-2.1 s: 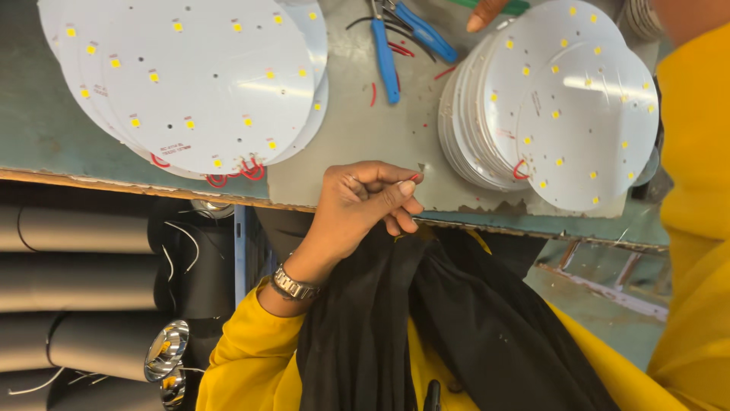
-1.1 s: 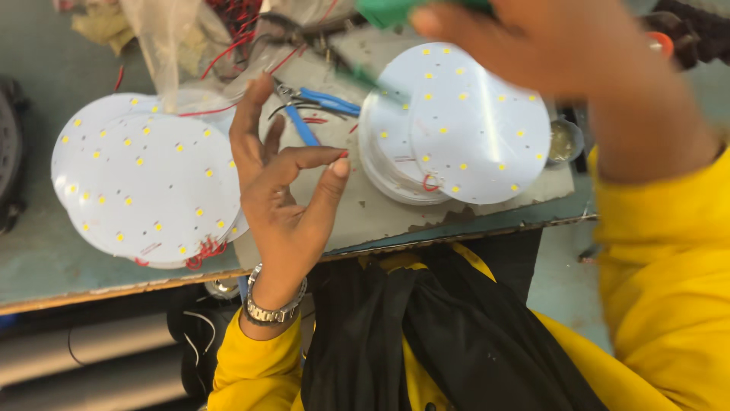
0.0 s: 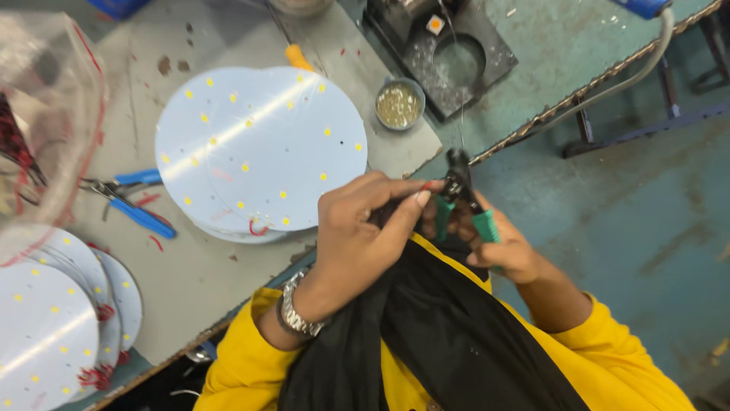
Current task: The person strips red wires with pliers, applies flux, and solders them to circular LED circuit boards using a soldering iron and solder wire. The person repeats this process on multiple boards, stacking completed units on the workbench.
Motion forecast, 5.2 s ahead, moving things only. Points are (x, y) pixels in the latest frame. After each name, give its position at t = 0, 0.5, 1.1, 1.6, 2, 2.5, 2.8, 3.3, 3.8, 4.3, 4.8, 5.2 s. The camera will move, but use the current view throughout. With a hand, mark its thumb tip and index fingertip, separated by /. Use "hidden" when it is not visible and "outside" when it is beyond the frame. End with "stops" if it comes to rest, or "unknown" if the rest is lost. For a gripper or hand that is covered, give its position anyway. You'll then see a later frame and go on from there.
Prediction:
green-handled wire stripper: (461, 200) (456, 212) (455, 220) (457, 223) (457, 224) (464, 235) (568, 184) (541, 181) (209, 349) (175, 314) stops
short red wire: (429, 187) (430, 186) (428, 188) (432, 192) (435, 195) (449, 207) (445, 208) (427, 223) outside outside (318, 289) (381, 243)
small blue cup of flux: (399, 105) (399, 105) (399, 105) (399, 105) (399, 105) (399, 105) (399, 105) (399, 105) (399, 105) (399, 105) (399, 105) (442, 157)
left hand: (420, 199)/(424, 184) (425, 194)/(425, 187) (424, 196)/(423, 189) (428, 200)/(425, 194) (430, 201)/(428, 198) (442, 213)/(441, 208) (440, 214)/(441, 210) (415, 233)/(415, 219) outside outside (298, 289)/(294, 280) (376, 258)/(366, 252)
right hand: (480, 260)/(440, 179) (480, 272)/(434, 192) (461, 255)/(437, 196) (461, 258)/(437, 203) (461, 256)/(442, 212) (465, 275)/(449, 227) (508, 246)/(510, 203) (500, 240)/(512, 152) (255, 337)/(184, 327) (277, 328)/(239, 314) (401, 140)/(422, 50) (425, 182)/(482, 122)

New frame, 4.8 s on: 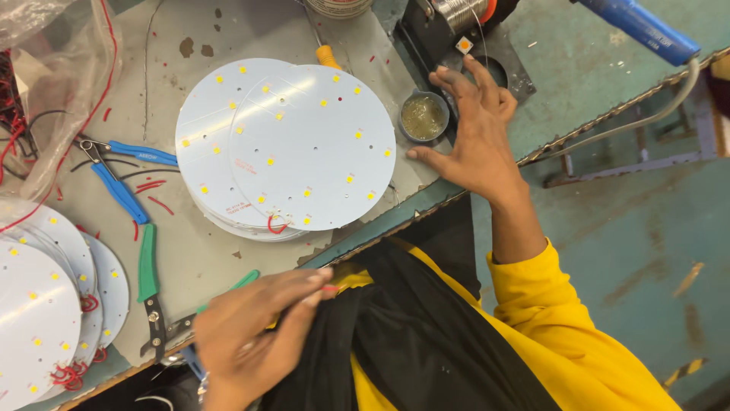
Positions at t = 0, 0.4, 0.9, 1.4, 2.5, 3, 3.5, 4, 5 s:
short red wire: (330, 290) (398, 251) (415, 234) (417, 236) (411, 239) (411, 241) (412, 233) (334, 239) (282, 229)
small blue cup of flux: (423, 118) (460, 174) (442, 218) (442, 221) (443, 225) (443, 230) (451, 207) (432, 157) (432, 157)
blue-handled soldering iron: (627, 21) (627, 21) hidden hidden hidden hidden hidden hidden (629, 4)
left hand: (309, 289)/(307, 279) (391, 265)/(384, 258) (415, 256)/(406, 245) (416, 254)/(409, 240) (407, 251)/(401, 245) (408, 250)/(399, 247) (403, 247)/(400, 240) (323, 254)/(315, 246) (263, 236)/(256, 225)
right hand: (412, 154)/(445, 71) (433, 196)/(499, 145) (424, 233)/(509, 218) (420, 231)/(508, 225) (422, 239)/(508, 235) (423, 240)/(506, 246) (432, 223)/(523, 199) (433, 179)/(497, 115) outside/(613, 1)

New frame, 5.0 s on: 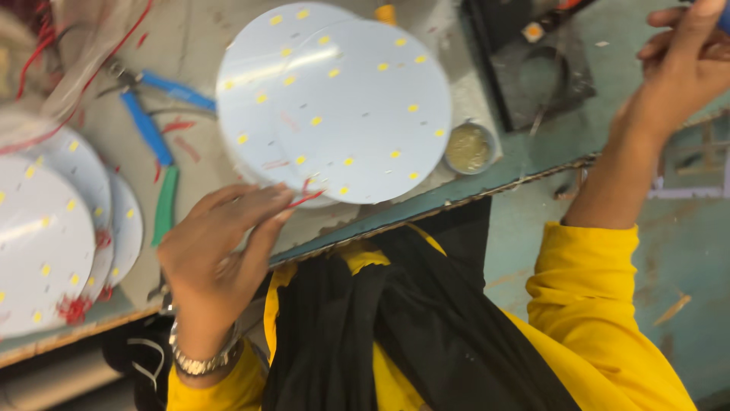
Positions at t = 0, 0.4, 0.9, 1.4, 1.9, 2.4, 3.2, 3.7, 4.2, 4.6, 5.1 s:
short red wire: (306, 199) (296, 197) (293, 211) (291, 212) (296, 211) (299, 211) (302, 210) (311, 209) (346, 193) (336, 176) (340, 175)
blue-handled soldering iron: (719, 21) (662, 211) (576, 218) (569, 216) (556, 210) (554, 220) (563, 222) (612, 169) (624, 151) (556, 136) (511, 139)
left hand: (285, 202)/(280, 190) (288, 200)/(278, 198) (287, 213)/(276, 216) (281, 214)/(272, 220) (286, 214)/(277, 217) (288, 216)/(281, 216) (289, 215)/(283, 216) (300, 214)/(294, 211) (335, 202)/(328, 201) (334, 184)/(322, 179) (340, 181)/(328, 169)
right hand: (721, 5)/(690, 15) (691, 214)/(673, 201) (561, 211)/(572, 201) (552, 209)/(558, 198) (535, 203)/(541, 193) (533, 217)/(553, 202) (553, 220)/(567, 205) (641, 150)/(617, 158) (669, 131)/(631, 146) (610, 123)/(598, 121) (530, 124)/(563, 100)

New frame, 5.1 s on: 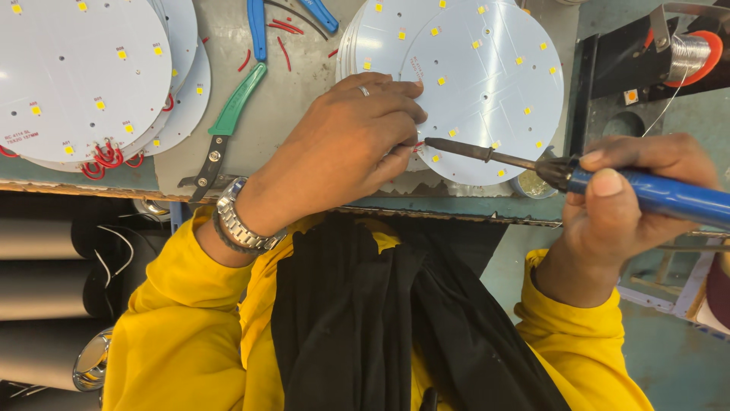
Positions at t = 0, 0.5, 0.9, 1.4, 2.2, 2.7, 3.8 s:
blue-handled soldering iron: (582, 179) (595, 167) (584, 168) (586, 173) (600, 164) (594, 161) (598, 170)
right hand: (610, 171)/(644, 164) (619, 161)/(642, 154) (613, 160)/(631, 152) (614, 164)/(651, 151) (635, 157)/(652, 149) (630, 154)/(649, 144) (625, 163)/(643, 156)

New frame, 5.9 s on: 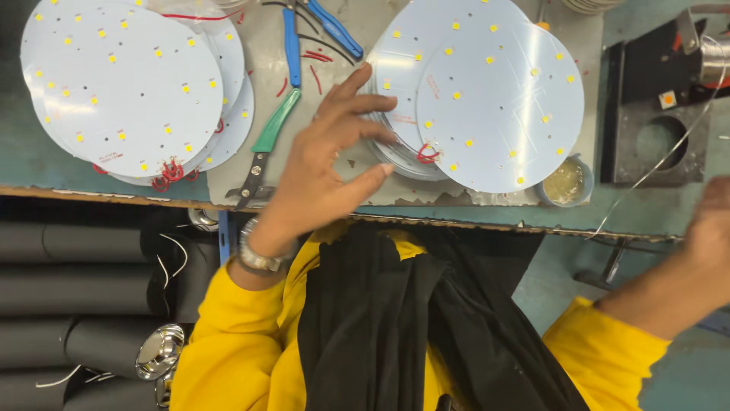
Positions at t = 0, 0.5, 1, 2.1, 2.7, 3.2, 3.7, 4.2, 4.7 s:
green-handled wire stripper: (262, 160) (262, 160) (262, 160) (262, 160) (334, 274) (522, 172) (519, 181) (493, 173) (486, 174)
short red wire: (424, 150) (431, 151) (436, 150) (420, 144) (420, 144) (427, 147) (437, 151) stops
left hand: (390, 171)/(393, 142) (430, 163)/(424, 155) (432, 160)/(427, 148) (176, 163)/(118, 142) (128, 172)/(118, 160) (434, 163)/(428, 152) (442, 168)/(438, 157) (443, 166)/(435, 162) (444, 166)/(433, 166)

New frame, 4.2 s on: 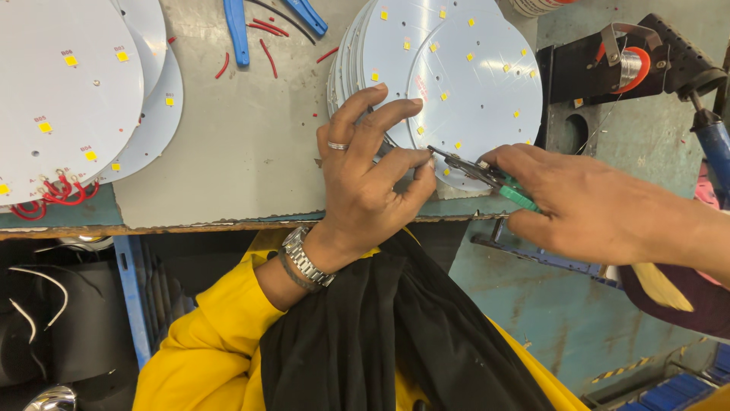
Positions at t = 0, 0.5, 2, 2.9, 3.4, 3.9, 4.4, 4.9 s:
green-handled wire stripper: (485, 175) (482, 177) (485, 183) hidden hidden outside stops
short red wire: (431, 155) (431, 157) hidden hidden (429, 141) (420, 143) (411, 145) (408, 148)
small blue cup of flux: (523, 175) (523, 175) (523, 175) (523, 175) (523, 175) (523, 175) (523, 175) (557, 191)
left hand: (425, 165)/(421, 161) (426, 164)/(418, 165) (428, 156)/(418, 157) (425, 154)/(418, 153) (418, 153)/(417, 141) (407, 156)/(411, 138) (377, 155)/(379, 139) (371, 157)/(376, 142)
right hand: (513, 219)/(489, 160) (509, 223)/(488, 166) (498, 226)/(484, 167) (558, 132)/(558, 79) unknown

